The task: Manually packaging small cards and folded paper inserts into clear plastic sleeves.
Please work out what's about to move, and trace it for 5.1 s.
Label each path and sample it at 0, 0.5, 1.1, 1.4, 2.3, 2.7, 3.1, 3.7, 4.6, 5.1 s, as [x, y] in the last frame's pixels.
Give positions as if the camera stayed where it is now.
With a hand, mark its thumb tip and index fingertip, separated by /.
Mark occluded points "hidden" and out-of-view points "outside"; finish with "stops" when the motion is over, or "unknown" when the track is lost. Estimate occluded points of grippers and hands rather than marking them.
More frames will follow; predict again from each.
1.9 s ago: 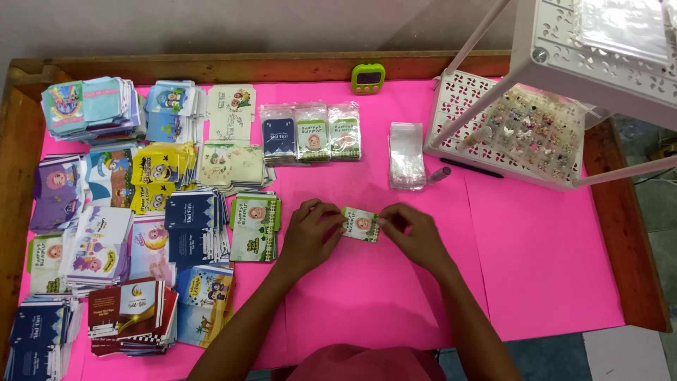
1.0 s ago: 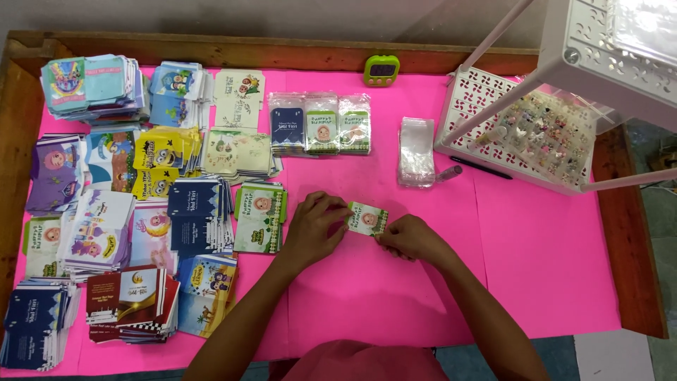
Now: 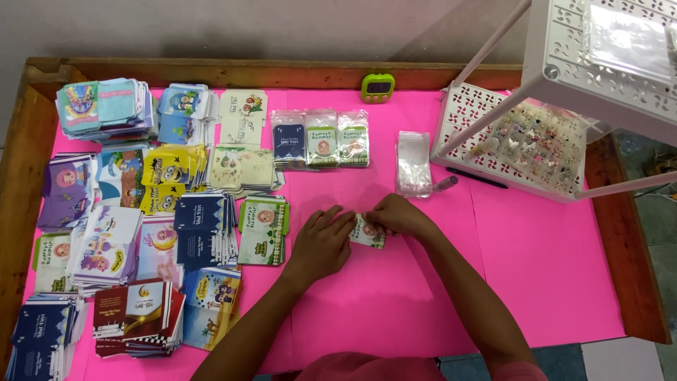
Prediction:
folded green cartoon envelope: [367, 232] [370, 230] [374, 219] [375, 224] [362, 242] [363, 242] [358, 235] [369, 226] [367, 222] [375, 227]
clear plastic sleeve: [414, 164] [414, 164] [414, 164] [414, 164] [414, 164] [414, 164] [414, 164] [414, 164] [323, 213] [325, 210]
left hand: [346, 238]/[355, 221] [358, 242]/[358, 220] [373, 249]/[371, 242] [365, 242]/[367, 234] [355, 230]/[354, 225] [352, 229]/[356, 228] [345, 219]/[346, 222] [360, 236]/[363, 227] [336, 217]/[334, 200] [335, 213]/[333, 198]
right hand: [366, 219]/[375, 230] [397, 223]/[402, 236] [370, 223]/[381, 209] [370, 228]/[380, 215] [361, 240]/[364, 227] [366, 236]/[365, 233] [377, 231]/[374, 229] [403, 196]/[411, 181] [377, 224]/[381, 204] [371, 229]/[377, 214]

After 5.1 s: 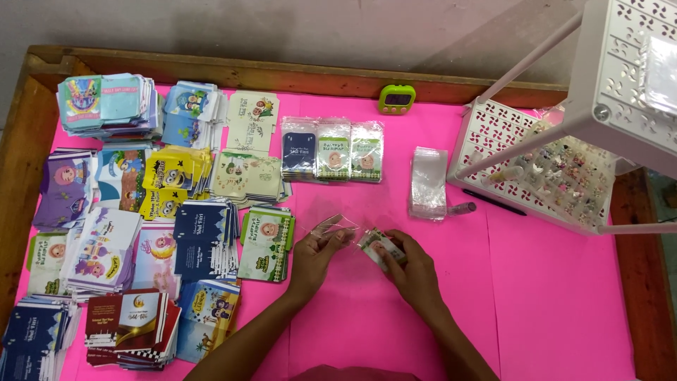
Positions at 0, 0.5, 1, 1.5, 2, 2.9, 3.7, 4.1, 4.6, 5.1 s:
folded green cartoon envelope: [382, 250] [370, 263] [362, 248] [364, 240] stops
clear plastic sleeve: [330, 224] [341, 232] [360, 246] [368, 246] [372, 245] stops
left hand: [341, 234]/[340, 216] [355, 248]/[355, 225] [345, 241]/[344, 218] [357, 250]/[354, 225] [357, 251]/[354, 254] [358, 251]/[354, 254] [351, 246]/[350, 242] [346, 242]/[346, 233] stops
right hand: [378, 252]/[385, 236] [368, 264]/[369, 256] [374, 260]/[369, 255] [382, 259]/[376, 251] [382, 257]/[381, 250] [380, 259]/[381, 247] [381, 258]/[386, 248] [381, 260]/[387, 246] [380, 255]/[384, 244] [382, 254]/[386, 244]

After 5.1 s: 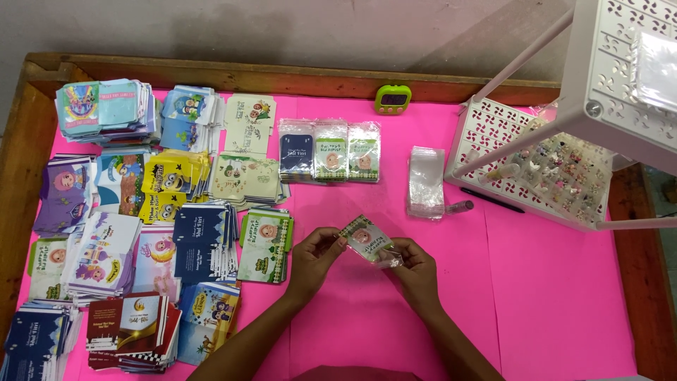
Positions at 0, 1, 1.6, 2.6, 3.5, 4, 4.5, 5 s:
folded green cartoon envelope: [365, 238] [365, 240] [354, 228] [369, 239] [372, 239] [387, 269] [360, 227] [364, 157]
clear plastic sleeve: [371, 244] [371, 247] [360, 228] [371, 230] [372, 229] [389, 262] [360, 218] [364, 151]
left hand: [344, 239]/[345, 236] [345, 240]/[345, 240] [336, 235]/[334, 232] [352, 247]/[352, 249] [359, 255]/[356, 251] [369, 277]/[368, 274] [347, 244]/[347, 240] [344, 243]/[344, 232]
right hand: [379, 255]/[383, 244] [378, 258]/[383, 247] [403, 237]/[396, 236] [394, 243]/[384, 241] [377, 249]/[379, 233] [385, 245]/[388, 244] [373, 242]/[372, 240] [373, 171]/[382, 165]

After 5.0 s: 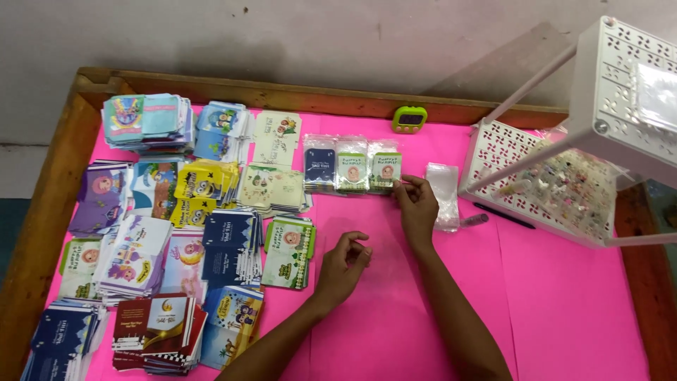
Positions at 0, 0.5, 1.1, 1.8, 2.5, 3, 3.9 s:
left hand: [368, 251]/[367, 241] [368, 248]/[369, 240] [370, 250]/[371, 241] [371, 250]/[372, 243] [373, 253]/[374, 244] [373, 253]/[374, 245] [316, 240]/[298, 223]
right hand: [396, 184]/[402, 179] [399, 183]/[403, 179] [380, 193]/[399, 183] [374, 192]/[378, 176] [375, 192]/[394, 165] [374, 197]/[406, 166] [371, 268]/[382, 235]

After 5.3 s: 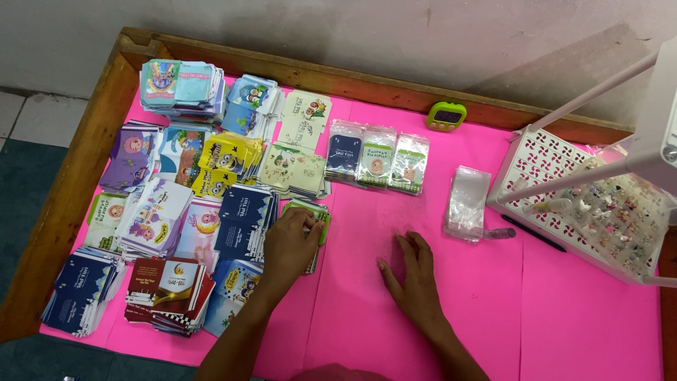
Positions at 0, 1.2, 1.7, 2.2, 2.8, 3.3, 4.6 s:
unfolded green envelope with white back: [309, 230] [368, 276] [384, 238] stops
small purple glue stick: [500, 233] [500, 233] [500, 233] [502, 234] [428, 268] [406, 279] [400, 286]
left hand: [320, 223]/[314, 230] [368, 244]/[369, 244] [387, 265]/[393, 248] [383, 271]/[393, 253] [380, 269]/[389, 255] [379, 267]/[387, 253] [379, 268]/[386, 258]
right hand: [382, 264]/[397, 234] [417, 259]/[403, 240] [418, 253]/[425, 245] [496, 235]/[512, 233] [418, 265]/[424, 252] [397, 276]/[401, 269] [388, 280]/[394, 277]

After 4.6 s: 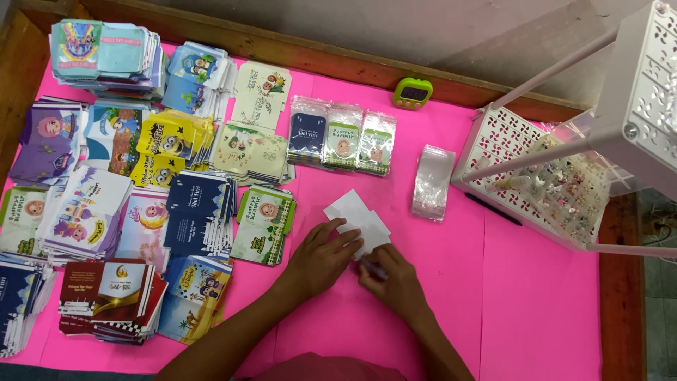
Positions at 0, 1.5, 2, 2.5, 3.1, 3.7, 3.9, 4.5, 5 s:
small purple glue stick: [373, 270] [379, 260] [391, 255] [378, 221] [387, 258] [393, 242] [385, 227] [393, 243] [375, 273]
right hand: [362, 266]/[368, 262] [373, 255]/[379, 255] [381, 250]/[388, 247] [372, 216]/[376, 214] [379, 253]/[386, 249] [383, 238]/[390, 234] [376, 224]/[382, 220] [384, 239]/[391, 236] [365, 271]/[370, 266]

